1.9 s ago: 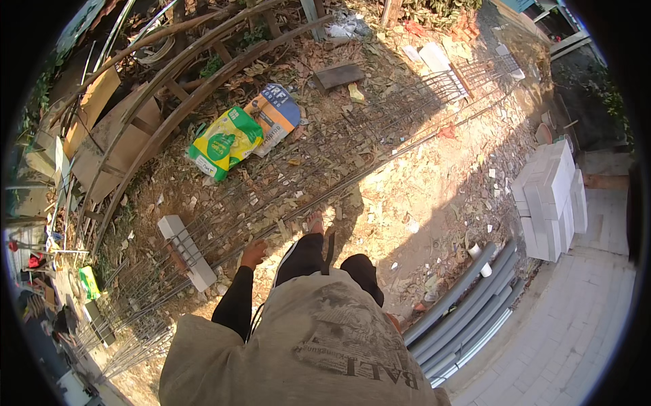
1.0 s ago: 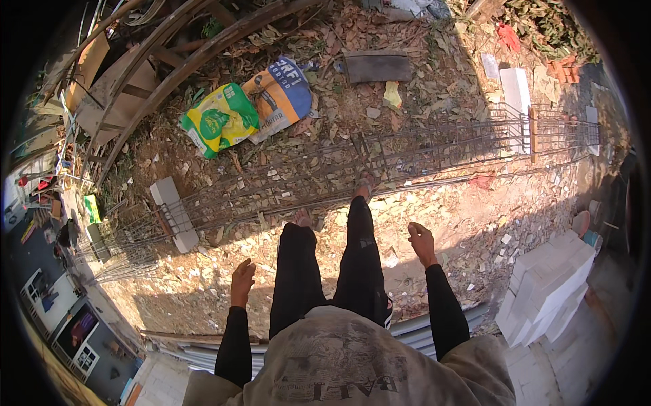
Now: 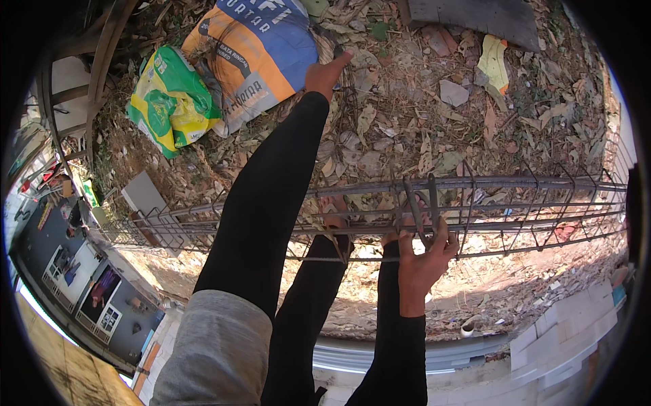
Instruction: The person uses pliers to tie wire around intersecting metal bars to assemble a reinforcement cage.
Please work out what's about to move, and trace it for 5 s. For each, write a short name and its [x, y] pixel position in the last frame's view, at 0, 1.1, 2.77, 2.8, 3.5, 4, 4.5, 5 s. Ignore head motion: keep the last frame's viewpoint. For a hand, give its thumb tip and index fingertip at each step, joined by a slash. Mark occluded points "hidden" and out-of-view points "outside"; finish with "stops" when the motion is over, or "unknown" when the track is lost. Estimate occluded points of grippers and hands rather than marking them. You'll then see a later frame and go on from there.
long-handled steel pliers: [422, 211] [447, 363] outside outside outside [543, 401] hidden hidden
right hand: [409, 235]/[444, 219] [430, 377]/[451, 361] unknown

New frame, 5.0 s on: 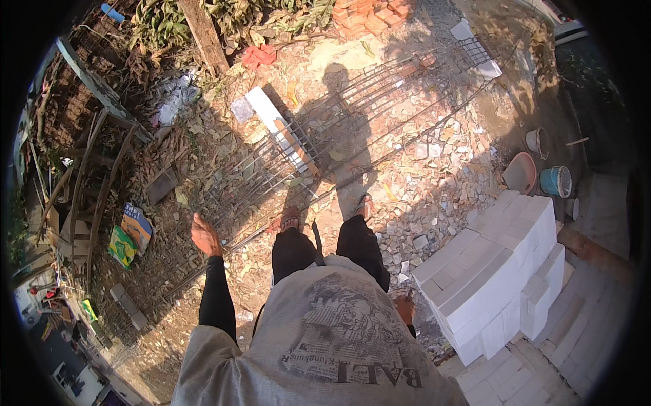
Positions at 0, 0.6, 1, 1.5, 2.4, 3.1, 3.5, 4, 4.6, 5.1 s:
long-handled steel pliers: hidden [476, 248] [471, 218] [427, 171] [439, 180] [443, 183] [447, 188] stops
bundle of thin tie wires: [197, 211] [223, 197] [270, 187] hidden hidden hidden hidden hidden hidden hidden
left hand: [196, 213]/[202, 219] [226, 199]/[227, 208] [271, 185]/[269, 193] [383, 224]/[379, 222] [409, 265]/[414, 267] [423, 270]/[426, 275] [415, 263]/[419, 268] [419, 271]/[421, 278] [419, 272]/[420, 279] [418, 263]/[421, 268]
right hand: [402, 296]/[399, 298] [471, 244]/[472, 249] [467, 217]/[468, 210] [432, 172]/[423, 156] [438, 181]/[434, 173] [441, 185]/[439, 179] [446, 190]/[445, 185] [446, 193]/[445, 189] stops

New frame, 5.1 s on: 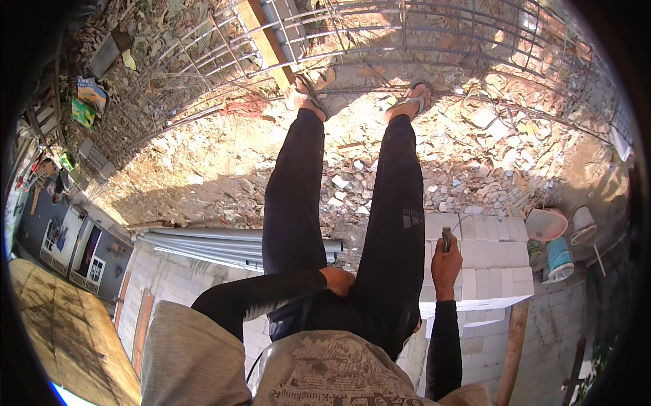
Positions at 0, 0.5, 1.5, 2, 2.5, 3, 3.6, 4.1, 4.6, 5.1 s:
long-handled steel pliers: [447, 241] [446, 238] [441, 231] [455, 222] [453, 232] [446, 225] [437, 88] [404, 15] [433, 176] [396, 246]
left hand: [344, 295]/[348, 291] [346, 292]/[348, 287] [348, 293]/[352, 286] [351, 287]/[353, 280] [343, 288]/[347, 282] [339, 293]/[344, 284] [346, 294]/[342, 290] [346, 299]/[343, 294] [342, 296]/[342, 291] [334, 297]/[335, 296]
right hand: [442, 240]/[447, 233] [441, 238]/[446, 230] [435, 232]/[441, 223] [451, 226]/[458, 215] [449, 231]/[455, 223] [442, 224]/[448, 218] [422, 86]/[429, 85] [384, 2]/[393, 7] [425, 184]/[425, 171] [412, 249]/[393, 229]

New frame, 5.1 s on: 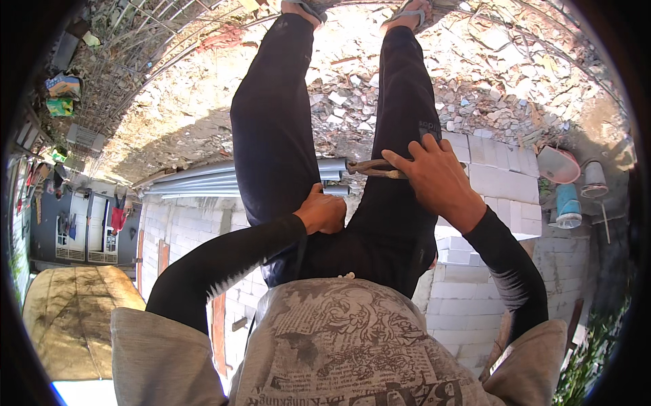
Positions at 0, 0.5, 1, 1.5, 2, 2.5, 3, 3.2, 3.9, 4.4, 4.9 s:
long-handled steel pliers: [395, 168] [401, 190] [393, 188] [393, 187] [399, 194] [392, 201] [388, 201] [387, 202] [388, 208] [405, 149] [413, 148]
left hand: [333, 223]/[335, 222] [347, 221]/[345, 219] [349, 220]/[346, 222] [341, 218]/[339, 219] [345, 213]/[342, 213] [347, 212]/[344, 206] [346, 210]/[346, 204] [347, 209]/[346, 206] [351, 214]/[350, 214] [351, 213]/[349, 211] [355, 210]/[348, 199]
right hand: [413, 172]/[390, 149] [407, 191]/[394, 179] [409, 190]/[387, 175] [404, 187]/[381, 173] [400, 192]/[381, 182] [398, 198]/[379, 189] [398, 193]/[390, 184] [395, 201]/[393, 184] [398, 206]/[402, 194] [419, 153]/[422, 146] [423, 156]/[427, 148]

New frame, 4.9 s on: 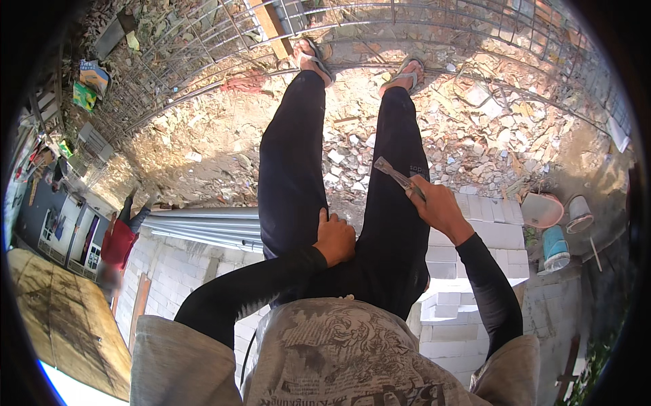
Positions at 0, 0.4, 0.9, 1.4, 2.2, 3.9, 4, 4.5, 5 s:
long-handled steel pliers: [403, 181] [411, 170] [427, 170] [435, 173] [415, 119] [260, 14] stops
single strand of tie wire: hidden hidden hidden hidden hidden [429, 99] [431, 91] [433, 104] [414, 76]
left hand: [348, 247]/[342, 238] [347, 249]/[339, 243] [346, 251]/[336, 244] [353, 251]/[344, 250] [332, 157]/[323, 139] [397, 106]/[397, 107] [385, 94]/[383, 97] [378, 89]/[372, 105] [405, 76]/[394, 87]
right hand: [411, 192]/[415, 186] [416, 183]/[419, 178] [426, 185]/[428, 184] [430, 180]/[429, 181] [422, 137]/[428, 118] [489, 62]/[477, 58] [497, 70]/[488, 65] [478, 96]/[484, 95] [435, 91]/[430, 82]

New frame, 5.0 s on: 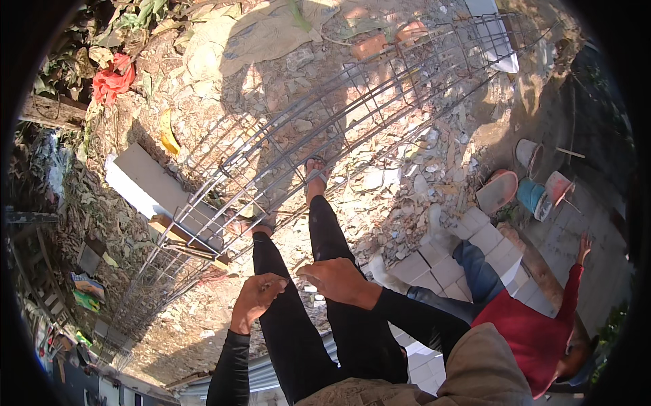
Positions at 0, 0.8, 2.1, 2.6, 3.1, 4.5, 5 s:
single strand of tie wire: [292, 276] [303, 266] [329, 182] [322, 179] [310, 175] [311, 181] [310, 182]
left hand: [286, 283]/[287, 286] [295, 267]/[299, 264] [319, 185]/[313, 181] [315, 185]/[311, 181] [315, 183]/[314, 179] [311, 185]/[310, 182] [311, 186]/[310, 185]
right hand: [307, 279]/[303, 272] [316, 268]/[309, 263] [340, 182]/[338, 180] [333, 178]/[333, 174] [313, 174]/[309, 167] [317, 184]/[315, 189] [317, 186]/[317, 190]

